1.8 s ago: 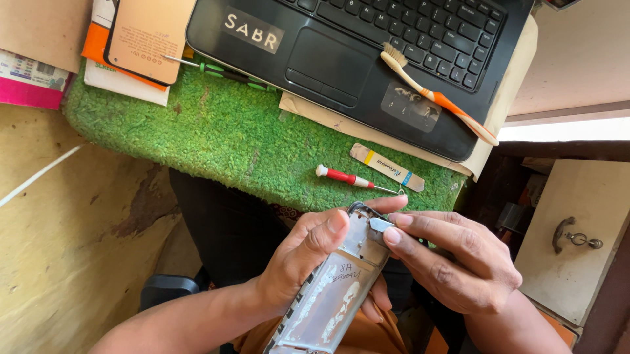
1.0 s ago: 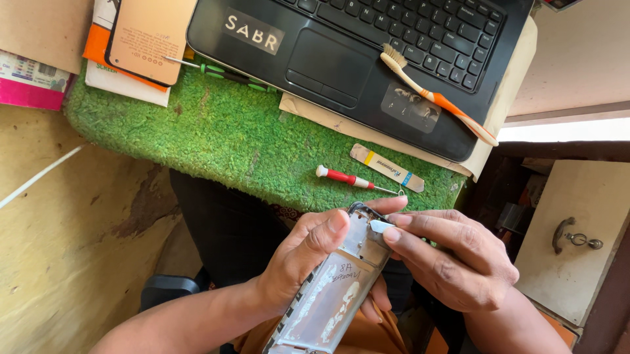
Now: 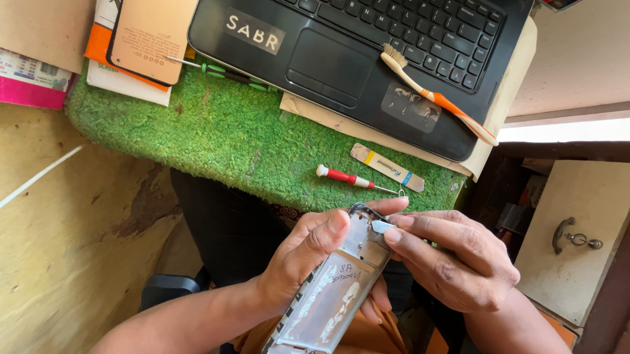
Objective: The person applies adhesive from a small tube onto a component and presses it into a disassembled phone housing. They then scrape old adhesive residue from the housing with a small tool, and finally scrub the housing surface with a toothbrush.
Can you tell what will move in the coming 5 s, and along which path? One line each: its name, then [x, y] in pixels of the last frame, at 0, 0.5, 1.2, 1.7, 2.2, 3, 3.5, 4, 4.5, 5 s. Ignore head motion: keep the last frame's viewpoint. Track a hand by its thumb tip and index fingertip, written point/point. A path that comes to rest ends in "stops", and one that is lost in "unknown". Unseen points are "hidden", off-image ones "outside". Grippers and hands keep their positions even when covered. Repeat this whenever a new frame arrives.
right hand: [389, 231]/[393, 228] [386, 233]/[391, 230] [386, 237]/[399, 236] [387, 234]/[393, 230] [385, 234]/[391, 230] [390, 231]/[396, 232] [391, 229]/[402, 232] [393, 235]/[422, 244] [392, 230]/[418, 240] [395, 226]/[399, 228]

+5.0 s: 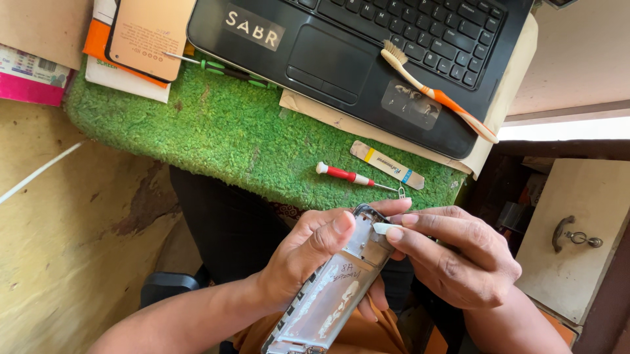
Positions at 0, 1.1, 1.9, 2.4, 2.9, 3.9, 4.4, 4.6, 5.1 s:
silver phone housing frame: [330, 287] [328, 286] [327, 286] [327, 285] [326, 286] [327, 285] [334, 264] [366, 228] [381, 184]
small metal scraper blade: [385, 229] [385, 228] [386, 230] [384, 228] [386, 229] [386, 230] [418, 206] [443, 195] [363, 194]
left hand: [338, 219]/[398, 210] [341, 218]/[401, 212] [341, 216]/[401, 213] [342, 215]/[402, 213] [341, 216]/[402, 214] [341, 214]/[401, 215] [315, 186]/[386, 180] [340, 224]/[349, 137] [372, 225]/[354, 144]
right hand: [395, 223]/[399, 225] [405, 216]/[402, 220] [396, 221]/[400, 221] [393, 224]/[400, 220] [394, 224]/[401, 223] [400, 220]/[401, 222] [432, 196]/[437, 202] [439, 194]/[456, 181] [368, 205]/[372, 193]

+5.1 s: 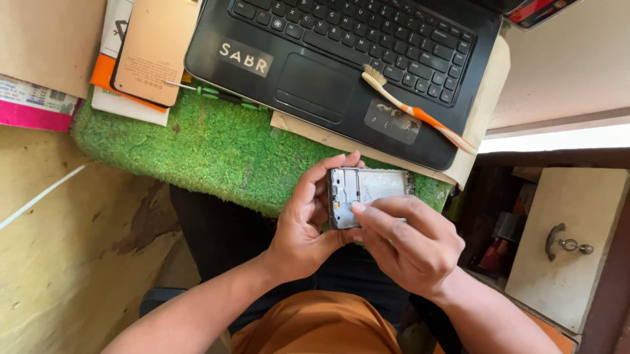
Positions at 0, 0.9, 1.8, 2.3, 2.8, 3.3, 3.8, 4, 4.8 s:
small metal scraper blade: [352, 206] [342, 217] [340, 219] [340, 220] [346, 221] stops
left hand: [363, 236]/[343, 159] [361, 243]/[344, 170] [357, 241]/[344, 173] [358, 242]/[344, 173] [360, 245]/[347, 175] stops
right hand: [358, 217]/[360, 205] [354, 232]/[348, 213] [352, 231]/[350, 216] [351, 233]/[348, 217] [355, 235]/[351, 220] [365, 238]/[350, 222] [362, 237]/[352, 224] stops

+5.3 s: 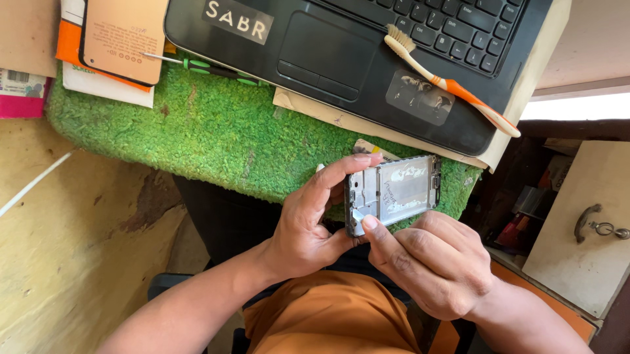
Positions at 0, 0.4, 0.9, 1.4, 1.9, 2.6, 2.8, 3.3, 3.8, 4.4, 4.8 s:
silver phone housing frame: [392, 193] [392, 193] [393, 193] [393, 194] [394, 194] [392, 192] [388, 191] [378, 214] [381, 219] stops
small metal scraper blade: [359, 216] [358, 218] [359, 218] [360, 218] [362, 219] [370, 212] [371, 208] [372, 198] [371, 205] [372, 206] [372, 211]
left hand: [373, 228]/[363, 164] [373, 229]/[366, 159] [373, 228]/[366, 160] [374, 231]/[368, 160] [375, 230]/[367, 161] [379, 239]/[365, 165] [383, 246]/[367, 165] [366, 259]/[361, 150] [371, 272]/[368, 158] [376, 273]/[369, 159] [376, 273]/[368, 159]
right hand: [379, 232]/[369, 220] [379, 232]/[371, 218] [379, 235]/[370, 219] [378, 234]/[370, 220] [380, 234]/[373, 221] [372, 219]/[376, 201] [388, 210]/[387, 199] [385, 204]/[382, 191] [391, 202]/[388, 191] [386, 204]/[391, 189] [387, 209]/[394, 201]

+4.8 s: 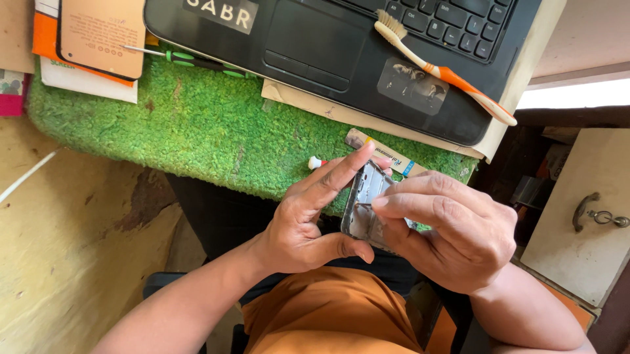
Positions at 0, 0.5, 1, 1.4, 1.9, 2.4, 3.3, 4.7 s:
silver phone housing frame: [375, 213] [375, 214] [376, 214] [376, 214] [377, 215] [377, 215] [375, 208] [363, 156]
small metal scraper blade: [366, 205] [368, 202] [367, 204] [367, 205] [369, 202] [368, 206] [370, 206] [340, 233]
left hand: [371, 267]/[362, 151] [373, 267]/[364, 151] [372, 268]/[364, 153] [372, 266]/[365, 153] [373, 267]/[365, 153] [374, 268]/[366, 154] [364, 263]/[355, 153] [368, 224]/[307, 203]
right hand: [381, 202]/[388, 194] [382, 202]/[390, 194] [382, 205]/[389, 197] [382, 205]/[388, 197] [382, 207]/[390, 197] [381, 209]/[389, 199] [384, 195]/[388, 184] [358, 253]/[348, 244]

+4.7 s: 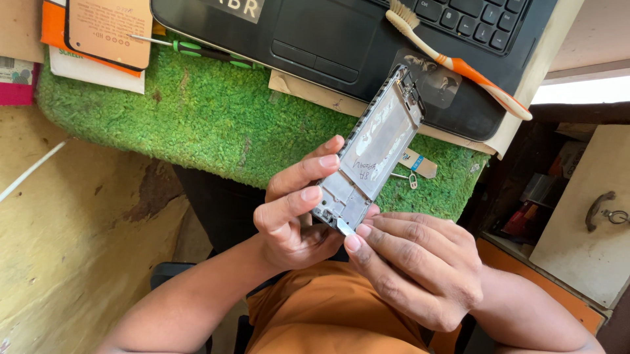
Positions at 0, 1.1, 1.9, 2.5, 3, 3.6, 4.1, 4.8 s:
left hand: [374, 219]/[313, 197] [374, 220]/[318, 204] [377, 218]/[321, 201] stops
right hand: [364, 248]/[353, 238] [352, 248]/[354, 240] [352, 253]/[354, 240] [360, 254]/[358, 240] [351, 244]/[355, 240] [351, 247]/[355, 241] [352, 251]/[357, 242] [359, 253]/[362, 242]

